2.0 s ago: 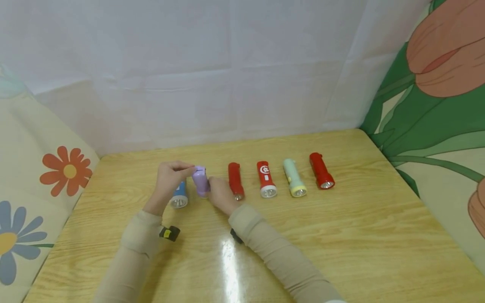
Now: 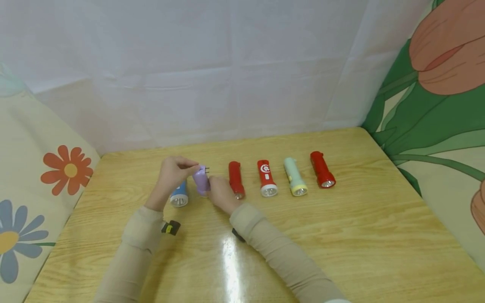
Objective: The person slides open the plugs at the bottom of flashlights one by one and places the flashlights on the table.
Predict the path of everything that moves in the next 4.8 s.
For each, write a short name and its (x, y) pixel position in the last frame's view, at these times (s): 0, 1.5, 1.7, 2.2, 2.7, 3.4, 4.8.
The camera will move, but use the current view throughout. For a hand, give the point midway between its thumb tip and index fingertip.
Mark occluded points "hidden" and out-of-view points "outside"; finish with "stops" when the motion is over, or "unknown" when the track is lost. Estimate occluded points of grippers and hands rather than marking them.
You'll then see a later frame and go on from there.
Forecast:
left hand: (199, 167) (199, 167) (198, 168) (195, 169) (194, 176) (194, 171) (198, 162)

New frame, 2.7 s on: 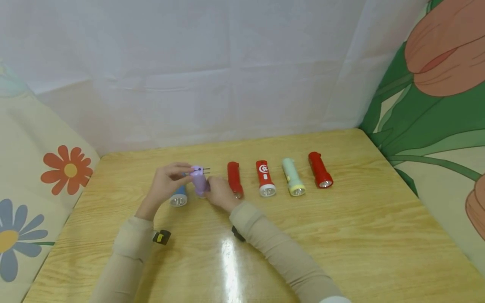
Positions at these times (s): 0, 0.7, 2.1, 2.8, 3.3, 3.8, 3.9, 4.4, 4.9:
left hand: (193, 175) (193, 171) (197, 162) (199, 161) (198, 161) (199, 163) (199, 164) (198, 168) (198, 170)
right hand: (204, 191) (203, 193) (204, 193) (205, 194) (207, 190) (209, 197) (210, 196) stops

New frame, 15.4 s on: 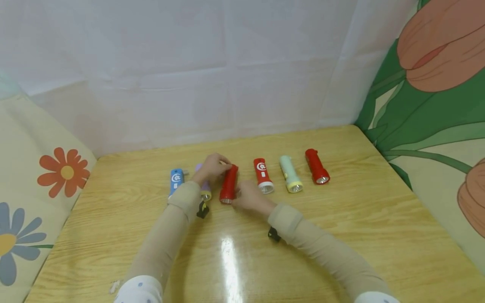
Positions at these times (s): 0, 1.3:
right hand: (235, 203) (235, 188)

